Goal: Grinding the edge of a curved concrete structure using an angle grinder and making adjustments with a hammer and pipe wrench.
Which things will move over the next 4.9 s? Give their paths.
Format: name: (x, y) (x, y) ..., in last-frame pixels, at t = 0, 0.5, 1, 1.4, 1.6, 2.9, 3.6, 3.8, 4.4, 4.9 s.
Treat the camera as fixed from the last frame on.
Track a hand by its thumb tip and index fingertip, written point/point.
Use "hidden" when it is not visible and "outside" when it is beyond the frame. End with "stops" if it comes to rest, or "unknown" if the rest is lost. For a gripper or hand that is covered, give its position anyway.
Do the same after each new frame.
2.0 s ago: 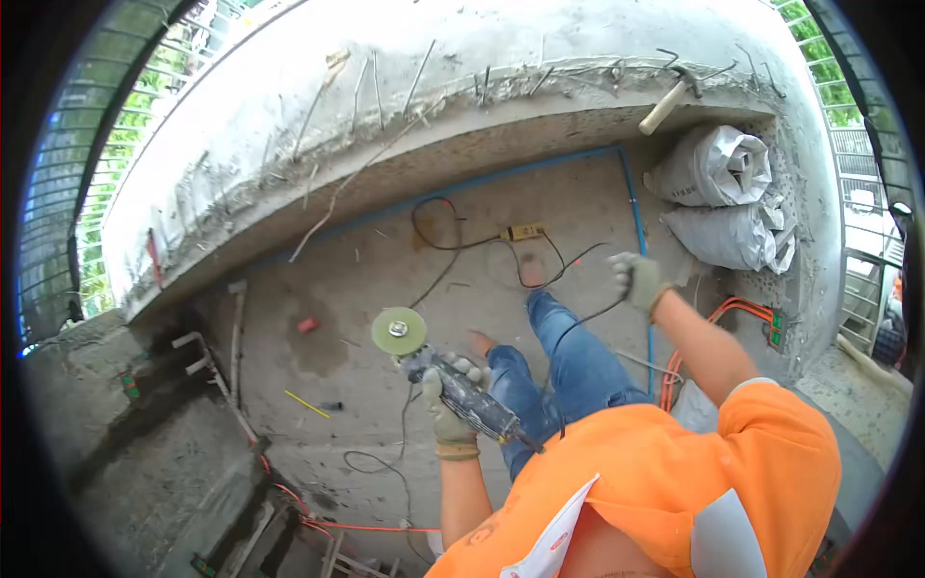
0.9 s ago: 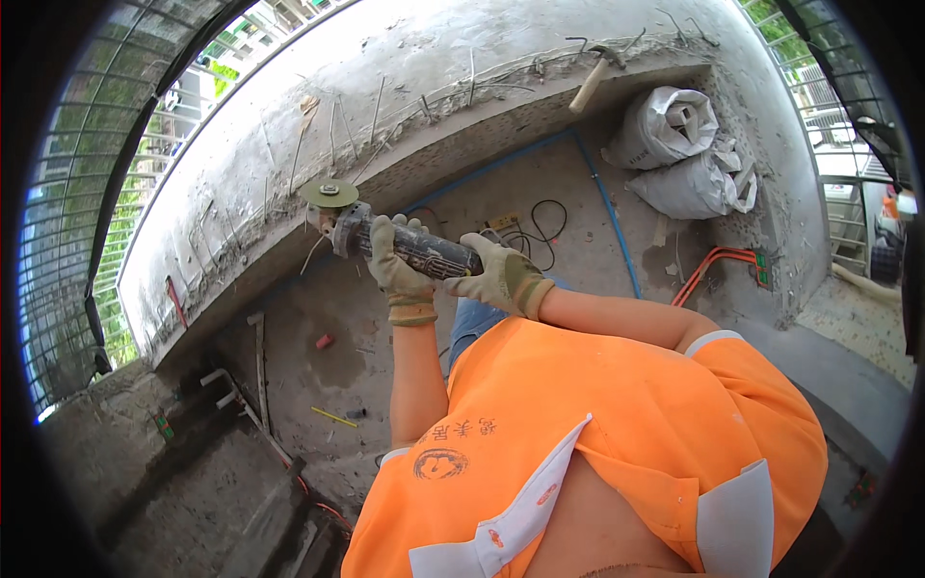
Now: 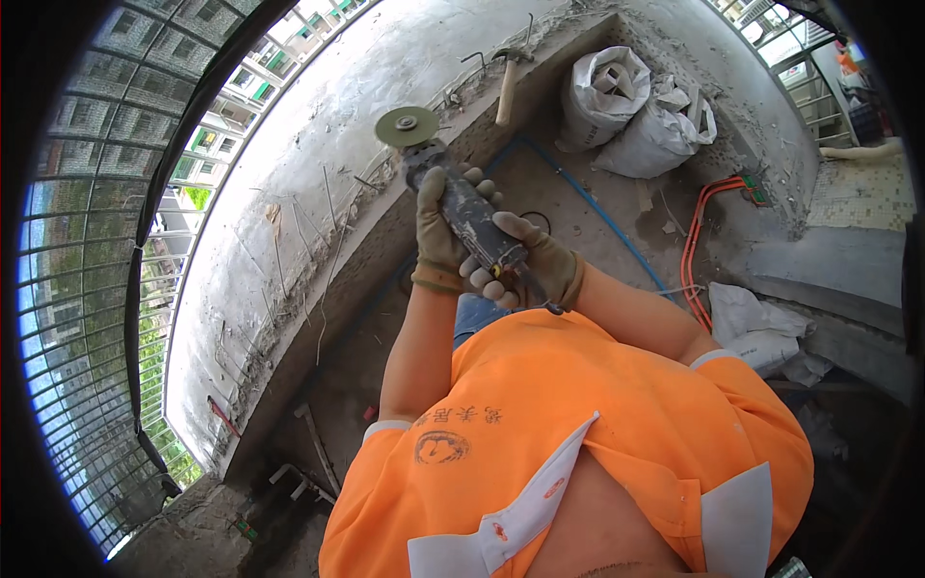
angle grinder: (460, 205) (589, 142) (539, 118) (506, 104) (503, 103) (496, 102) (495, 99) (494, 99) (547, 100) (589, 121)
long bent steel wire: (347, 231) (347, 231) (347, 231) (347, 231) (412, 196) (426, 212) (423, 211) (423, 209) (440, 195) (380, 260)
left hand: (437, 175)/(464, 171) (608, 151)/(611, 167) (552, 135)/(555, 142) (466, 120)/(471, 143) (423, 133)/(416, 127) (428, 156)/(423, 144) (430, 157)/(422, 146) (427, 157)/(425, 144) (427, 151)/(432, 149) (358, 201)/(359, 204)
right hand: (507, 214)/(473, 272) (594, 185)/(568, 192) (554, 102)/(535, 112) (512, 89)/(499, 101) (503, 84)/(493, 94) (493, 83)/(486, 95) (493, 78)/(488, 87) (494, 76)/(488, 83) (553, 78)/(541, 86) (590, 100)/(576, 110)

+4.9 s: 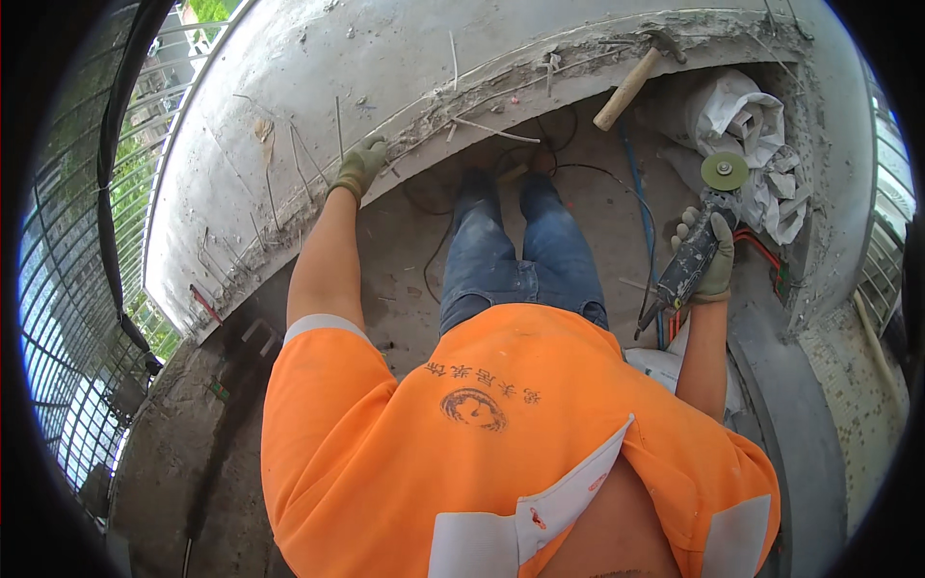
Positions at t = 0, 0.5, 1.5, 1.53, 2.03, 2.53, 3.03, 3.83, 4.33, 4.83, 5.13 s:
angle grinder: (699, 240) (610, 201) (489, 121) (493, 123) (492, 117) (489, 114) (487, 115) (550, 190) (624, 296) (640, 332) (583, 294)
long bent steel wire: (390, 159) (404, 154) (450, 143) (451, 144) (456, 144) (450, 144) (448, 144) (428, 153) (406, 145) (396, 159) (417, 152)
left hand: (381, 145)/(381, 139) (390, 170)/(381, 149) (409, 158)/(418, 151) (410, 158)/(418, 151) (413, 162)/(420, 154) (407, 165)/(415, 157) (407, 162)/(415, 155) (383, 175)/(391, 169) (380, 174)/(380, 171) (372, 184)/(370, 180) (390, 173)/(393, 170)
right hand: (719, 218)/(698, 211) (620, 174)/(589, 180) (460, 113)/(475, 127) (461, 115)/(478, 128) (470, 132)/(490, 133) (461, 132)/(488, 125) (465, 137)/(497, 122) (537, 173)/(537, 178) (629, 290)/(616, 276) (652, 320)/(628, 302) (591, 279)/(566, 262)

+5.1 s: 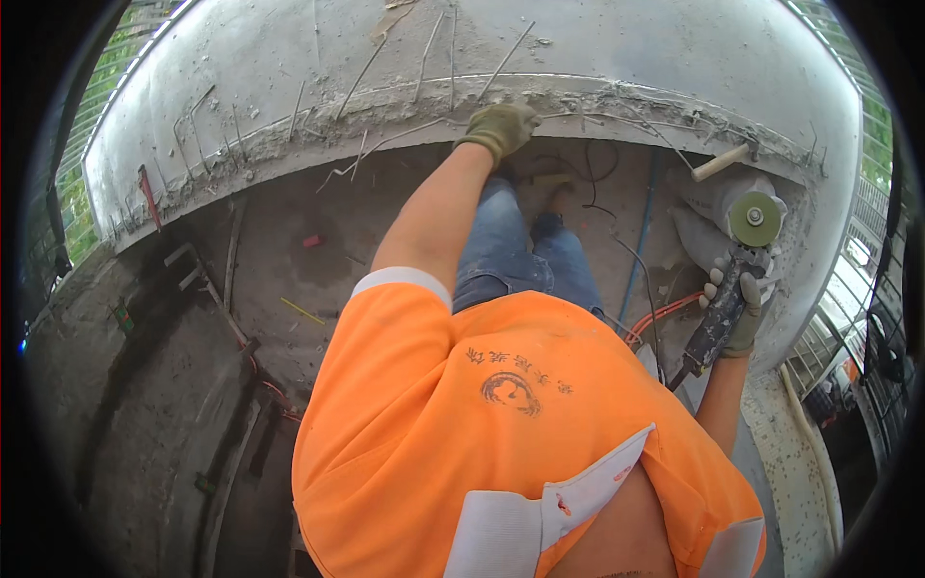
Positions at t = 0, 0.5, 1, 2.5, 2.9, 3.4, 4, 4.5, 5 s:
angle grinder: (733, 286) (722, 303) (724, 355) (737, 329) (725, 316) (736, 304) (740, 284) (736, 286) (733, 253)
long bent steel wire: (513, 118) (510, 122) (486, 114) (472, 128) (486, 119) (443, 137) (460, 157) (483, 187) (439, 158)
left hand: (535, 123)/(527, 122) (511, 124)/(502, 120) (482, 120)/(483, 114) (475, 129)/(460, 134) (483, 123)/(468, 123) (451, 138)/(440, 139) (463, 158)/(451, 165) (483, 182)/(474, 197) (441, 155)/(427, 165)
right hand: (746, 276)/(721, 262) (736, 302)/(715, 285) (737, 352)/(719, 333) (749, 327)/(728, 308) (740, 315)/(721, 297) (753, 296)/(727, 278) (755, 276)/(728, 255) (752, 281)/(726, 264) (752, 243)/(721, 225)

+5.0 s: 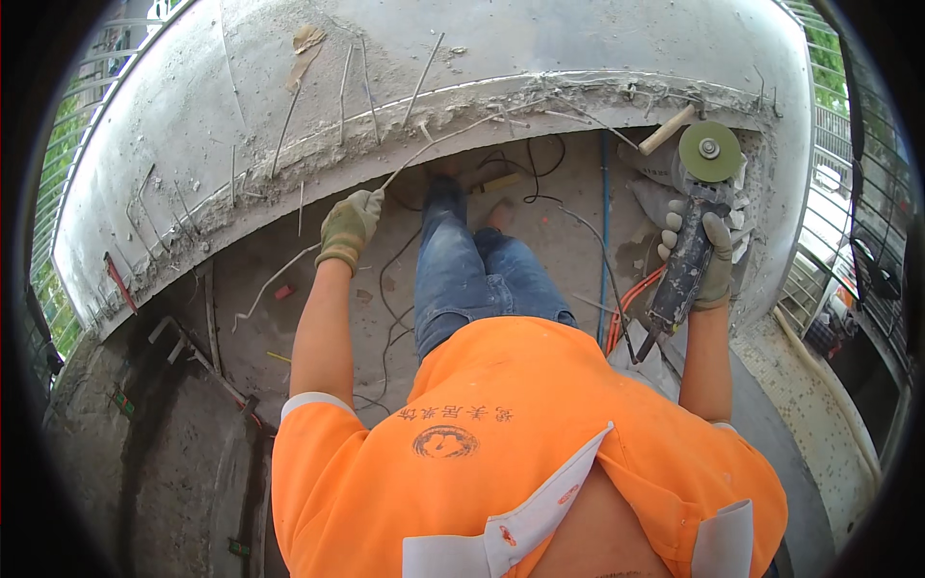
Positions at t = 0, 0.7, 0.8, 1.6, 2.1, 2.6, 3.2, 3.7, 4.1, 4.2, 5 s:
angle grinder: (695, 231) (697, 247) (696, 254) (633, 309) (576, 382) (599, 367) (606, 328) (559, 307) (464, 303) (432, 307) (304, 283)
long bent steel wire: (379, 192) (269, 298) (296, 313) (418, 389) hidden hidden hidden hidden hidden hidden hidden
left hand: (379, 190)/(369, 201) (272, 305)/(267, 300) (301, 320)/(297, 313) (420, 398)/(417, 389) (331, 537)/(330, 542) (404, 407)/(405, 403) (381, 409)/(382, 402) (372, 374)/(373, 364) (394, 345)/(407, 333) (404, 361)/(415, 358) (313, 347)/(331, 338)
right hand: (713, 217)/(678, 204) (714, 236)/(676, 219) (714, 241)/(678, 224) (617, 289)/(591, 292) (513, 362)/(494, 360) (575, 351)/(556, 350) (606, 315)/(592, 314) (554, 293)/(540, 291) (463, 283)/(448, 284) (426, 283)/(413, 283) (299, 256)/(302, 256)

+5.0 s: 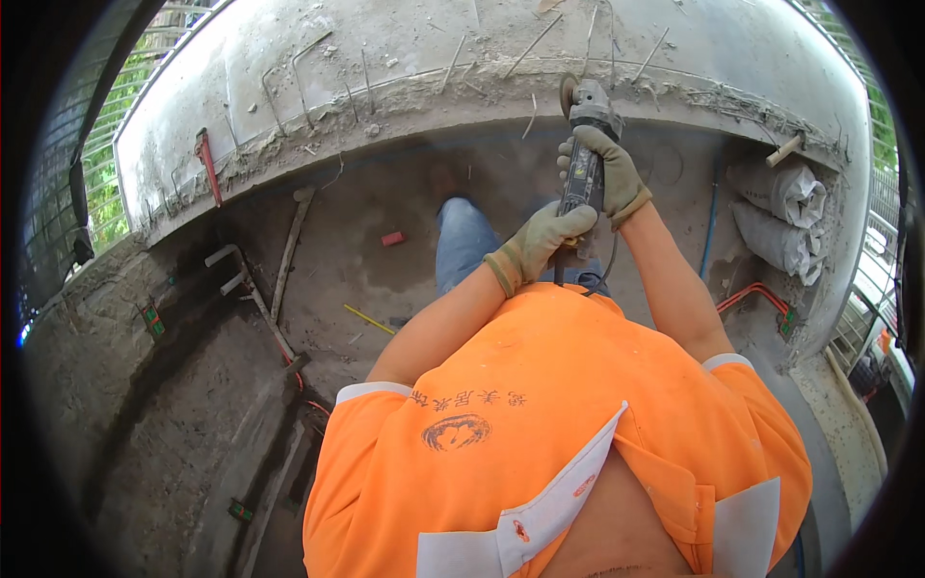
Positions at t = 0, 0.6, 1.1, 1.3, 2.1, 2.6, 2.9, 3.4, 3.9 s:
angle grinder: (587, 156) (474, 156) (477, 145) stops
left hand: (597, 214)/(595, 221) (457, 212)/(459, 209) (460, 195)/(463, 192) (464, 195)/(465, 192) (462, 191)/(464, 183) (464, 193)/(463, 185) (462, 192)/(463, 182) stops
right hand: (583, 133)/(570, 139) (470, 144)/(475, 150) (464, 134)/(475, 141) (472, 138)/(483, 144) (472, 137)/(484, 141) (471, 135)/(482, 141) (469, 134)/(480, 141) (468, 141)/(480, 144) (464, 140)/(476, 147)

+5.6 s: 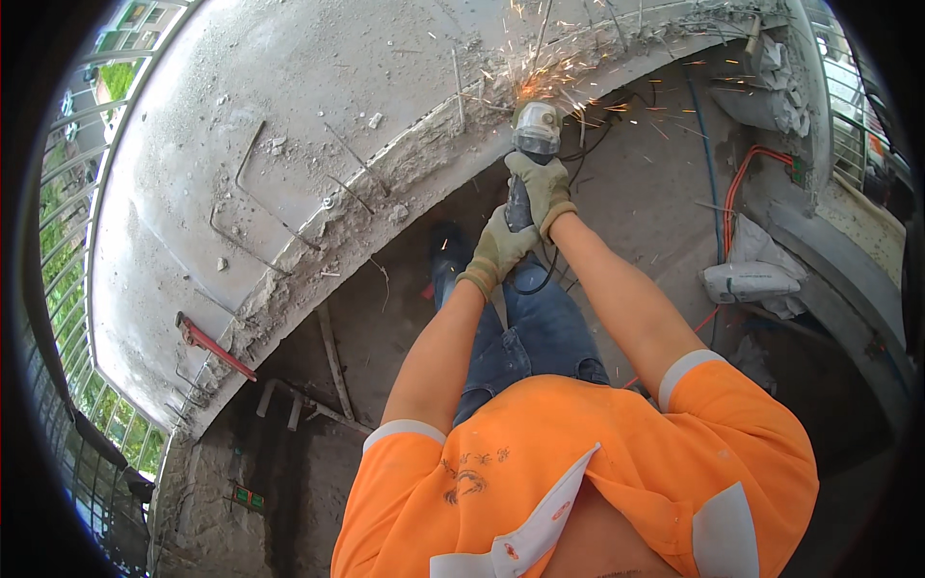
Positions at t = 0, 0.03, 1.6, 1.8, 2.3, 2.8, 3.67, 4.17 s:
angle grinder: (529, 163) (529, 163) (525, 167) (526, 168) (524, 165) (599, 221) (674, 284) (689, 285)
short bent rebar piece: (490, 103) (490, 103) (490, 103) (490, 103) (490, 103) (505, 108) (516, 162) (594, 248)
left hand: (540, 226)/(526, 216) (540, 226)/(527, 216) (533, 234)/(523, 223) (534, 234)/(524, 224) (536, 231)/(525, 219) (490, 98)/(482, 97) (500, 157)/(503, 154) (597, 250)/(585, 231)
right hand: (512, 159)/(522, 157) (513, 159)/(523, 157) (509, 164)/(517, 162) (510, 166)/(518, 165) (508, 161)/(516, 160) (583, 218)/(584, 213) (674, 274)/(668, 274) (703, 265)/(689, 257)

